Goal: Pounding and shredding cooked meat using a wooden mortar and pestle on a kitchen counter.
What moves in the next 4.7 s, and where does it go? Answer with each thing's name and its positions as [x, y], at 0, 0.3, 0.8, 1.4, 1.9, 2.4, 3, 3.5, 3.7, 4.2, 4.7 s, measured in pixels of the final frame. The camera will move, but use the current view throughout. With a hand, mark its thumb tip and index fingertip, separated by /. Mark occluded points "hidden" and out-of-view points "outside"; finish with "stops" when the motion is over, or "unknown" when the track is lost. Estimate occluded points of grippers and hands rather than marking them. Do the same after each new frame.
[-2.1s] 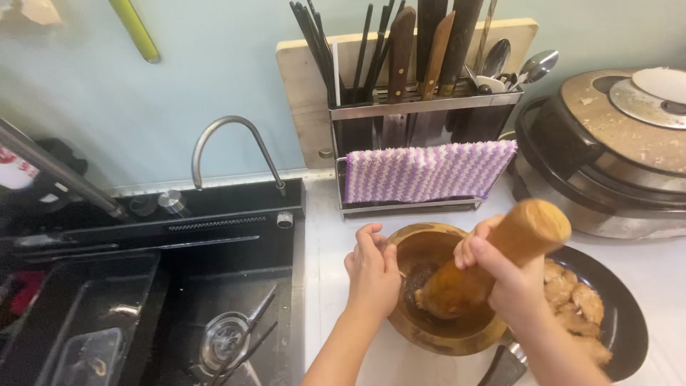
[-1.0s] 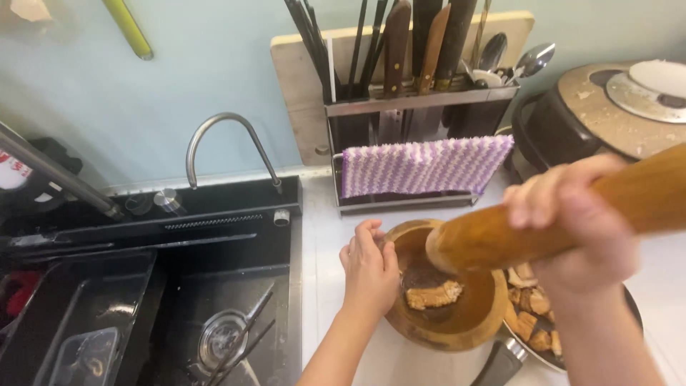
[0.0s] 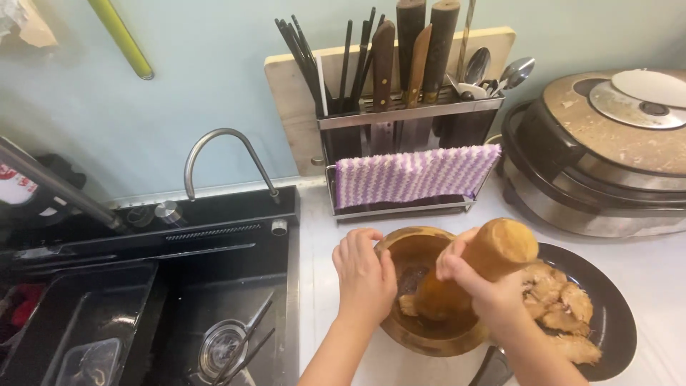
wooden pestle: [475, 270] [558, 236] [647, 245] outside outside outside [494, 253] [447, 264] [527, 218] [540, 205] [534, 235]
long strip of cooked meat: [414, 306] [414, 306] [444, 300] [494, 249] [579, 326] stops
small chunk of cooked meat: [536, 345] [536, 345] [536, 345] [536, 345] [520, 317] [499, 278] [467, 289] [434, 300] [419, 305] stops
left hand: [385, 256]/[382, 236] [385, 256]/[385, 242] [416, 295]/[408, 288] [511, 258]/[477, 275] [549, 338]/[531, 319] [484, 278]/[457, 270] [382, 266]/[394, 260] stops
right hand: [447, 263]/[457, 256] [539, 230]/[538, 231] outside outside outside outside [477, 235]/[486, 229] [494, 225]/[486, 217] [501, 208]/[501, 216] [530, 198]/[537, 191] [522, 230]/[523, 223]

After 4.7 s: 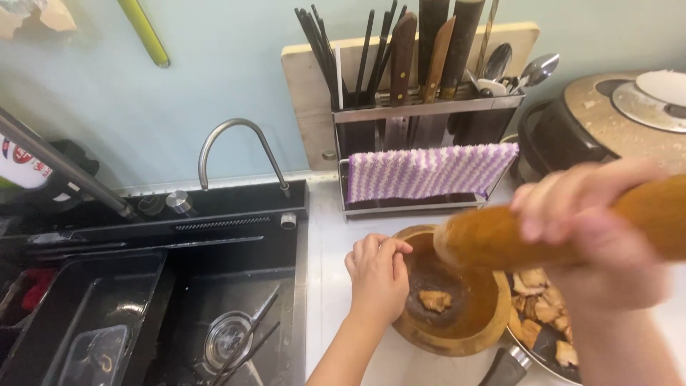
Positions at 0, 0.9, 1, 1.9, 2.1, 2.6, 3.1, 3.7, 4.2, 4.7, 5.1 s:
wooden pestle: [573, 227] [570, 231] [481, 262] [503, 256] [557, 236] [573, 222] [563, 232] [492, 244] [513, 249] [554, 247] [516, 241]
right hand: [559, 221]/[562, 215] [536, 222]/[529, 216] [491, 237]/[478, 232] [492, 247]/[498, 236] [531, 230]/[537, 220] [570, 208]/[569, 215] [527, 223]/[523, 228] [472, 229]/[483, 223] [493, 244]/[505, 238] [519, 238]/[530, 228] [497, 234]/[506, 230]

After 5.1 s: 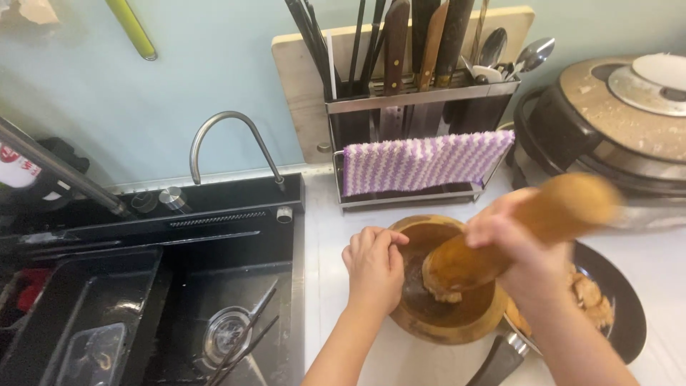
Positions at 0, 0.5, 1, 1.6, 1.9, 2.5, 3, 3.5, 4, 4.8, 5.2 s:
wooden pestle: [514, 236] [564, 217] [593, 233] [608, 234] [577, 221] [475, 242] [519, 228] [554, 212] [560, 227] [574, 243] outside
small chunk of cooked meat: [445, 293] [445, 293] [448, 286] [434, 289] [425, 296] [425, 296] [425, 296] [425, 296] [425, 296] [425, 296] [454, 283]
left hand: [394, 252]/[407, 247] [395, 252]/[407, 247] [427, 273]/[425, 266] [429, 304]/[413, 271] [395, 236]/[401, 228] [390, 243]/[388, 236] [389, 245]/[387, 235] [390, 245]/[389, 236] [388, 241]/[389, 235] [416, 257]/[407, 253] [451, 270]/[424, 279]
right hand: [496, 229]/[505, 225] [544, 205]/[546, 198] [600, 218]/[603, 222] [617, 210]/[624, 214] [546, 217]/[541, 220] [452, 226]/[463, 217] [484, 220]/[499, 211] [500, 211]/[517, 199] [520, 228]/[527, 219] [547, 224]/[562, 215] outside

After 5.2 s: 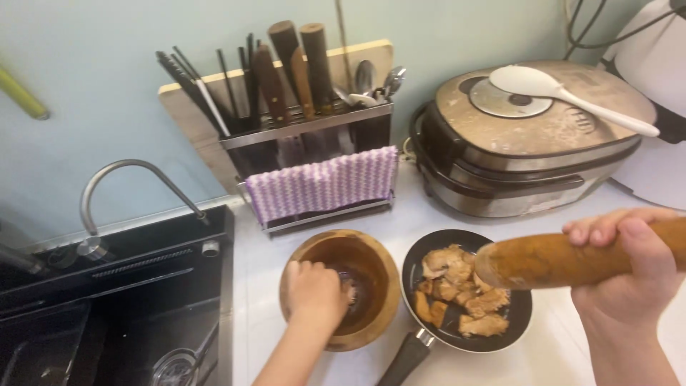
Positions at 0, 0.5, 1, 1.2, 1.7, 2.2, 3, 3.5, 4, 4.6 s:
wooden pestle: [584, 257] [667, 266] [644, 261] [614, 259] [423, 218] [350, 216] [361, 223] [371, 229] [341, 253] [346, 245]
small chunk of cooked meat: [348, 291] [473, 277] hidden hidden hidden hidden hidden hidden hidden hidden
left hand: [349, 278]/[328, 291] [466, 285]/[450, 285] [455, 297]/[434, 293] [388, 257]/[372, 257] [301, 259]/[299, 248] [291, 276]/[284, 246] stops
right hand: [627, 223]/[630, 226] outside [680, 232]/[685, 233] [668, 220]/[661, 234] [442, 182]/[451, 183] [322, 212]/[330, 210] [357, 212]/[356, 210] [358, 222]/[360, 214] [331, 244]/[338, 232] [328, 247]/[335, 238]

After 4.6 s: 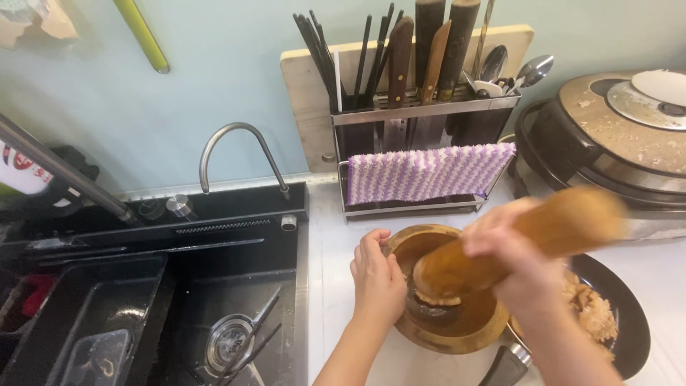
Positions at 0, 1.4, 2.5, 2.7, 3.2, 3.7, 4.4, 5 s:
wooden pestle: [514, 244] [574, 227] [477, 263] [572, 237] [609, 248] [511, 246] [579, 223] [490, 260]
browned wedge of cooked meat: [437, 299] [437, 299] [437, 299] [437, 299] [456, 287] [439, 296] stops
left hand: [390, 266]/[388, 235] [391, 264]/[389, 235] [394, 264]/[391, 235] [413, 275]/[413, 262] [448, 296]/[426, 295] [380, 265]/[390, 241] [386, 264]/[396, 246] [404, 264]/[412, 253]
right hand: [487, 243]/[500, 235] [585, 213]/[588, 207] [453, 255]/[468, 236] [545, 230]/[555, 221] [611, 226]/[618, 229] [493, 239]/[503, 225] [557, 215]/[561, 214] [476, 245]/[499, 218]

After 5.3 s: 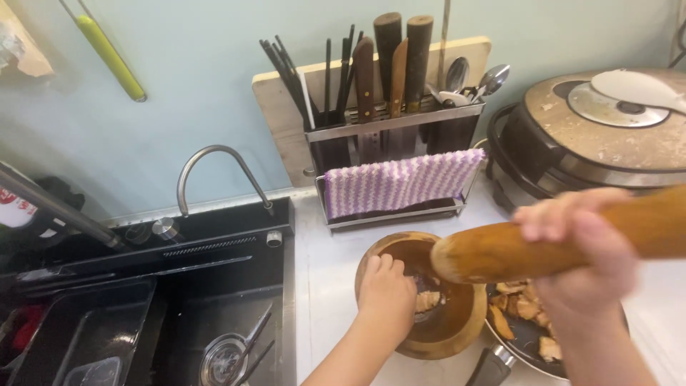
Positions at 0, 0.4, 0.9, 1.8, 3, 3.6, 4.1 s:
wooden pestle: [563, 242] outside outside outside [464, 244] [494, 227] [504, 257]
browned wedge of cooked meat: [427, 301] [462, 281] [567, 301] hidden hidden hidden hidden
narrow slice of cooked meat: [501, 323] [501, 323] [484, 309] [449, 282] [411, 310] stops
left hand: [407, 297]/[397, 288] [439, 281]/[409, 299] [516, 309]/[501, 298] [429, 283]/[420, 263] [362, 279]/[373, 267] stops
right hand: [574, 221]/[578, 222] outside outside outside [435, 237]/[448, 226] [520, 204]/[523, 203] [498, 246]/[517, 234]

